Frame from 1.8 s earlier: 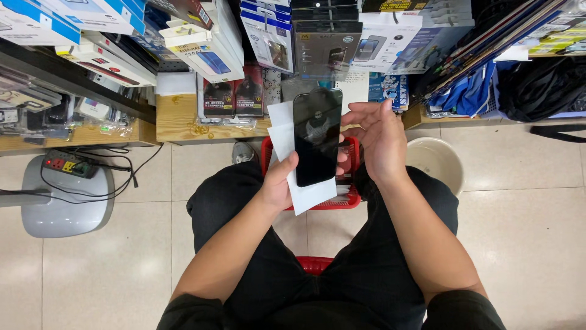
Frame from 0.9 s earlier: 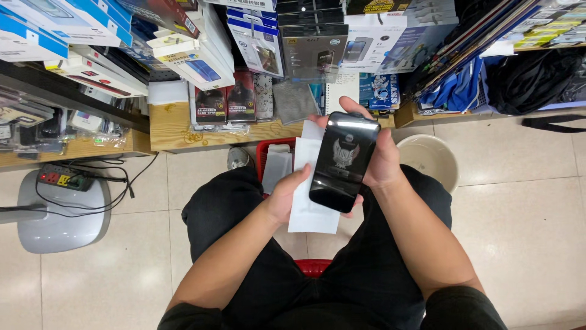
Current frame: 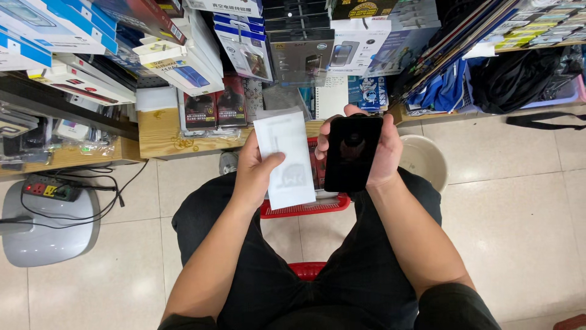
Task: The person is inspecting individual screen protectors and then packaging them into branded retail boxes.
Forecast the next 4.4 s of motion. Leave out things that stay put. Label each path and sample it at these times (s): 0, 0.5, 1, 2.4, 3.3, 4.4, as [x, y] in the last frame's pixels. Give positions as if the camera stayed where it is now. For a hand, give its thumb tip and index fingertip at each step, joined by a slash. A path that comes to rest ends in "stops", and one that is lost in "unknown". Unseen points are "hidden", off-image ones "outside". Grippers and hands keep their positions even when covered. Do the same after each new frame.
black glass screen protector: [353, 154] [343, 149] [345, 148] [368, 132] [340, 137] hidden
single white paper sleeve: [285, 159] [286, 162] [288, 164] [297, 194] [321, 215] [288, 193]
left hand: [284, 154]/[277, 127] [284, 165]/[273, 123] [283, 168]/[274, 125] [313, 174]/[312, 173] [333, 181]/[331, 183] [296, 155]/[296, 161]
right hand: [390, 118]/[347, 109] [376, 108]/[332, 98] [377, 106]/[335, 97] [414, 91]/[369, 77] [376, 98]/[339, 87] [312, 160]/[299, 152]

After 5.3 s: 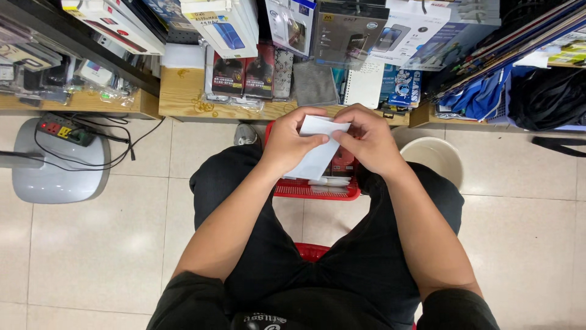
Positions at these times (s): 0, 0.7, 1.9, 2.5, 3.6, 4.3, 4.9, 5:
single white paper sleeve: [314, 149] [307, 165] hidden hidden hidden hidden hidden hidden
stack of white sleeved screen protectors: [283, 154] [283, 154] [291, 153] [299, 154] [267, 208] [266, 204] [217, 219] [219, 226]
red and black gorilla retail box: hidden hidden [287, 134] [277, 138] [221, 273] [245, 286] stops
left hand: [328, 140]/[326, 113] [277, 101]/[253, 75] [287, 156]/[272, 149] [273, 145]/[268, 147] [206, 275]/[181, 245] [233, 270]/[176, 237] [256, 224]/[211, 208] [260, 228]/[212, 215]
right hand: [336, 134]/[336, 125] [311, 168]/[313, 166] [287, 161]/[294, 161] [301, 152]/[306, 152] [278, 208]/[279, 193] [271, 206]/[274, 189] [224, 219]/[222, 209] [224, 224]/[221, 215]

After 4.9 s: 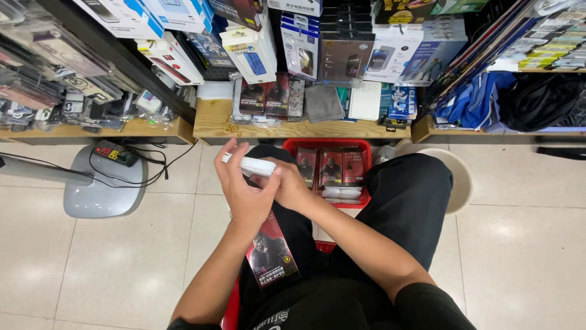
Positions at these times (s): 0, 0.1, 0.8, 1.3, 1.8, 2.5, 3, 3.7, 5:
stack of white sleeved screen protectors: [250, 165] [251, 168] [281, 151] [281, 145] [285, 148] [286, 146] [286, 145] [287, 147] [283, 162]
left hand: [281, 168]/[247, 146] [284, 170]/[248, 148] [290, 166]/[241, 124] [278, 154]/[285, 136] [269, 157]/[272, 148] [274, 151]/[274, 146] [265, 144]/[270, 148] [254, 146]/[269, 161] [249, 179]/[220, 148]
right hand: [253, 177]/[252, 168] [254, 179]/[252, 171] [282, 169]/[277, 168] [285, 162]/[284, 158] [303, 150]/[298, 159] [304, 147]/[299, 152] [308, 146]/[301, 148] [308, 151]/[297, 152] [272, 174]/[274, 168]

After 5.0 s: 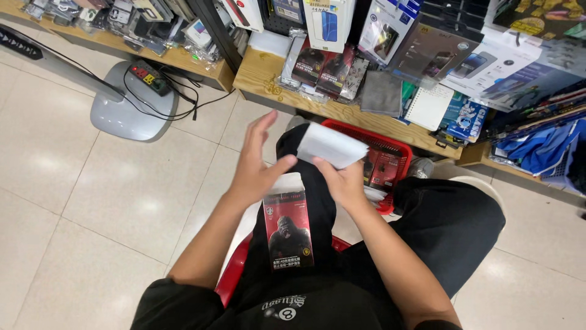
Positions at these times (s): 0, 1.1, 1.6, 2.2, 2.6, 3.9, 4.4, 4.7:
stack of white sleeved screen protectors: [331, 148] [354, 196] [345, 189] [323, 206] [301, 212] hidden hidden hidden
red and black gorilla retail box: [287, 228] [302, 245] [312, 244] [317, 209] [308, 206] [311, 223] [311, 177] [333, 187]
left hand: [297, 159]/[274, 114] [299, 244]/[295, 204] [310, 239]/[302, 208] [301, 210]/[292, 188] [297, 214]/[289, 191] [284, 234]/[287, 225] [306, 174]/[293, 136] [328, 167]/[317, 124]
right hand: [316, 157]/[320, 151] [349, 215]/[342, 198] [339, 212]/[336, 201] [317, 209]/[324, 194] [318, 217]/[315, 217] [310, 251]/[311, 246] [345, 173]/[353, 152] [364, 164]/[378, 137]

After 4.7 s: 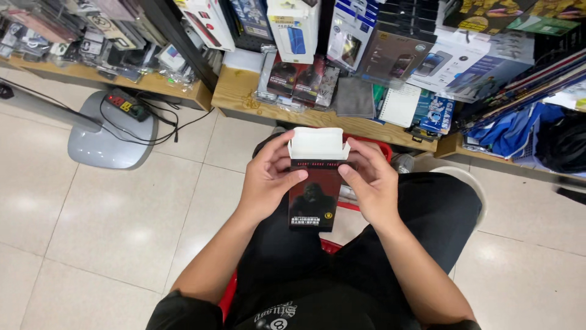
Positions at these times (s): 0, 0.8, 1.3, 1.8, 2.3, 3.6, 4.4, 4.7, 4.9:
red and black gorilla retail box: [314, 192] [299, 226] [301, 239] [303, 244] [305, 247] [302, 152] [301, 140] [299, 151] [299, 147]
left hand: [306, 173]/[291, 133] [294, 195]/[282, 173] [299, 206]/[299, 200] [299, 215]/[299, 209] [302, 227]/[302, 217] [267, 132]/[327, 116] [267, 127]/[314, 115] [265, 135]/[313, 125] [265, 132]/[313, 124]
right hand: [340, 167]/[349, 140] [323, 206]/[331, 177] [320, 210]/[319, 203] [319, 214]/[319, 211] [319, 226]/[321, 217] [336, 208]/[334, 207] [362, 122]/[361, 121] [358, 112]/[359, 122] [353, 114]/[361, 127]

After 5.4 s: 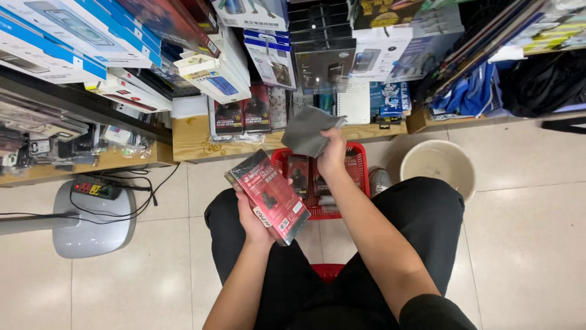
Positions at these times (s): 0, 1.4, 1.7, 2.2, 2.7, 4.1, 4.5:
red and black gorilla retail box: [269, 197] [313, 255] [281, 234] [323, 272] [313, 253] [268, 205] [318, 249]
grey cleaning cloth: [310, 131] [345, 229] outside [284, 302] [325, 223] [291, 291] [319, 233]
left hand: [239, 193]/[265, 172] [280, 234]/[313, 223] [254, 222]/[293, 212] [300, 250]/[321, 225] [275, 239]/[306, 223] [242, 200]/[249, 182] [304, 235]/[298, 197]
right hand: [319, 131]/[321, 124] [381, 197]/[373, 172] outside/[285, 289] [297, 290]/[301, 230] [359, 184]/[346, 173] [311, 282]/[300, 253] [346, 229]/[339, 194]

